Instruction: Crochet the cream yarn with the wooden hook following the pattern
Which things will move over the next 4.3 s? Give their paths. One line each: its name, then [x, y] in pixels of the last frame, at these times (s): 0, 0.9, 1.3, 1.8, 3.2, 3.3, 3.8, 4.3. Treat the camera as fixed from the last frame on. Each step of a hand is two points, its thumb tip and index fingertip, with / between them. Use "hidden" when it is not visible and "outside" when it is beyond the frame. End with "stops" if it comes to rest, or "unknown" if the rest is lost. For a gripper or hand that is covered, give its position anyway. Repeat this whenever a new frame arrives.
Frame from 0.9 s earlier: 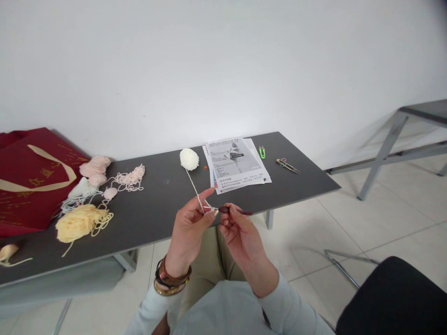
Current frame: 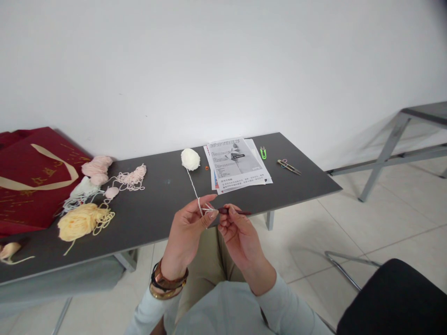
wooden-handled crochet hook: [228, 211] [228, 209] [228, 207] [228, 229] [245, 206] [247, 206] [248, 231] [244, 230]
left hand: [216, 212]/[214, 197] [217, 211]/[210, 192] [216, 211]/[211, 192] [215, 211]/[215, 191] [217, 219]/[215, 192] [218, 220]/[215, 192] [216, 216]/[208, 190] [213, 210]/[202, 189]
right hand: [230, 208]/[226, 207] [231, 206]/[227, 204] [231, 204]/[227, 203] [225, 230]/[217, 223] [243, 205]/[240, 208] [243, 206]/[239, 208] [237, 227]/[227, 223] [237, 226]/[230, 223]

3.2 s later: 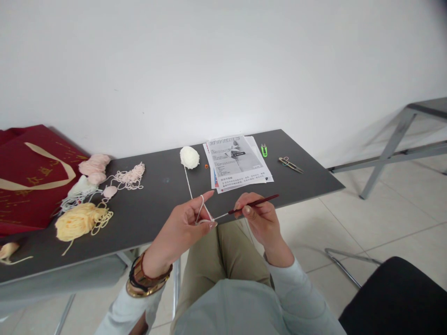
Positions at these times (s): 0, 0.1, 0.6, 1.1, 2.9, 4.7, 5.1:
wooden-handled crochet hook: [246, 207] [248, 207] [249, 234] [245, 232] [243, 231] hidden [237, 242]
cream yarn strand with crochet stitches: [212, 221] [213, 221] [213, 219] [211, 213] [211, 208] [213, 209] [215, 207]
left hand: [217, 220]/[215, 192] [217, 221]/[214, 192] [216, 217]/[208, 190] [213, 211]/[201, 189] [210, 210]/[204, 185] [214, 212]/[214, 181] [217, 210]/[209, 174]
right hand: [244, 206]/[240, 209] [244, 207]/[239, 209] [237, 229]/[226, 226] [237, 228]/[230, 226] [239, 228]/[231, 225] unknown

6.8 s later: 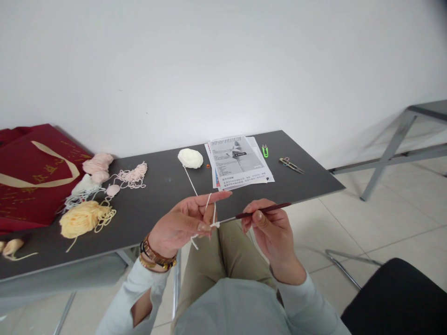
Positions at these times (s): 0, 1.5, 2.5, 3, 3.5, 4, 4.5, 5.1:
wooden-handled crochet hook: [254, 212] [251, 215] [247, 214] [239, 212] [241, 210] [236, 210] stops
cream yarn strand with crochet stitches: [215, 225] [213, 228] [214, 228] [214, 220] [213, 211] [216, 212] [218, 211] [220, 211]
left hand: [209, 228]/[228, 195] [209, 235]/[229, 200] [210, 237]/[231, 199] [211, 223]/[222, 194] [217, 212]/[219, 190] [222, 215]/[216, 189] [221, 212]/[218, 188] [223, 211]/[213, 186]
right hand: [255, 212]/[250, 210] [252, 215]/[247, 214] [249, 209]/[243, 210] [242, 206]/[237, 209] [244, 206]/[240, 207] [240, 206]/[235, 205] stops

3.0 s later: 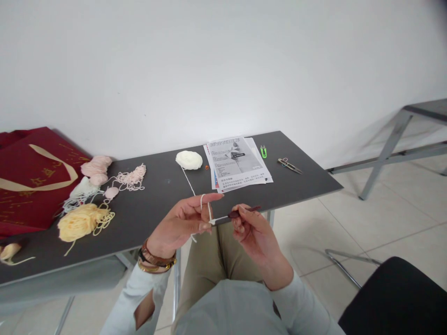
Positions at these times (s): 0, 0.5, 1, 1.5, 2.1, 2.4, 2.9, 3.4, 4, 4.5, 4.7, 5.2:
wooden-handled crochet hook: [237, 213] [239, 211] [235, 211] [235, 211] [233, 210] [233, 209] [230, 209] [233, 222] [239, 222] [243, 219] [244, 219] [247, 220]
cream yarn strand with crochet stitches: [212, 221] [212, 213] [215, 213] [216, 212] [218, 212] [218, 212] [217, 212] [212, 209] [211, 212] [211, 215] [211, 216] [211, 219]
left hand: [210, 225]/[220, 196] [216, 213]/[217, 191] [220, 216]/[215, 190] [220, 214]/[217, 189] [221, 213]/[212, 188] [221, 213]/[218, 189] [221, 214]/[215, 188] [216, 210]/[203, 188] [216, 215]/[213, 189] [214, 217]/[208, 188] [216, 218]/[210, 188] [215, 222]/[211, 191]
right hand: [241, 207]/[235, 210] [242, 208]/[238, 208] [239, 207]/[234, 206] [237, 207]/[233, 206] [237, 206]/[232, 205] [237, 205]/[231, 205] [238, 205]/[230, 205] [229, 221]/[223, 213] [236, 225]/[234, 219] [247, 220]/[243, 214] [249, 218]/[244, 212] [251, 222]/[248, 217]

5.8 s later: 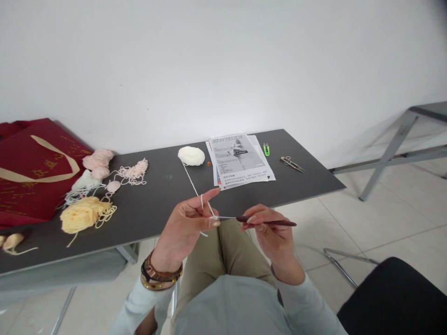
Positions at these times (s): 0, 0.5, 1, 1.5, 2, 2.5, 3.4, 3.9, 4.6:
wooden-handled crochet hook: [253, 220] [252, 218] [251, 216] [242, 212] [241, 210] [242, 207] [237, 208] [236, 207] [232, 208]
cream yarn strand with crochet stitches: [215, 218] [216, 220] [216, 217] [216, 213] [217, 212] [221, 213] [219, 208] stops
left hand: [220, 220]/[218, 191] [221, 223]/[217, 191] [221, 220]/[212, 188] [221, 215]/[217, 190] [222, 212]/[214, 185] [224, 214]/[218, 189] [223, 211]/[216, 190] stops
right hand: [258, 224]/[253, 222] [258, 219]/[254, 216] [256, 216]/[253, 212] [247, 210]/[242, 207] [246, 206]/[241, 205] [247, 198]/[243, 205] [243, 202]/[239, 203] [243, 203]/[237, 203] [238, 204]/[233, 202]

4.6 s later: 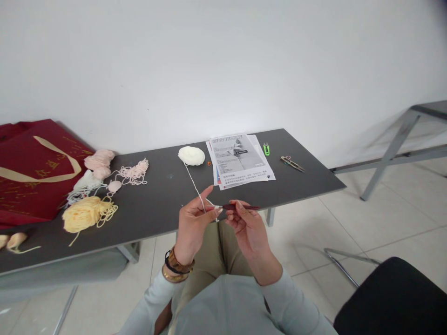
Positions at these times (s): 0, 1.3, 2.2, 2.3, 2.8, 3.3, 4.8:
wooden-handled crochet hook: [232, 207] [230, 234] [237, 210] [239, 211] [237, 208] [237, 229] [248, 215]
right hand: [237, 203]/[232, 202] [229, 231]/[220, 221] [241, 207]/[237, 205] [242, 208]/[238, 206] [243, 201]/[238, 203] [231, 232]/[224, 225] [253, 216]/[249, 211]

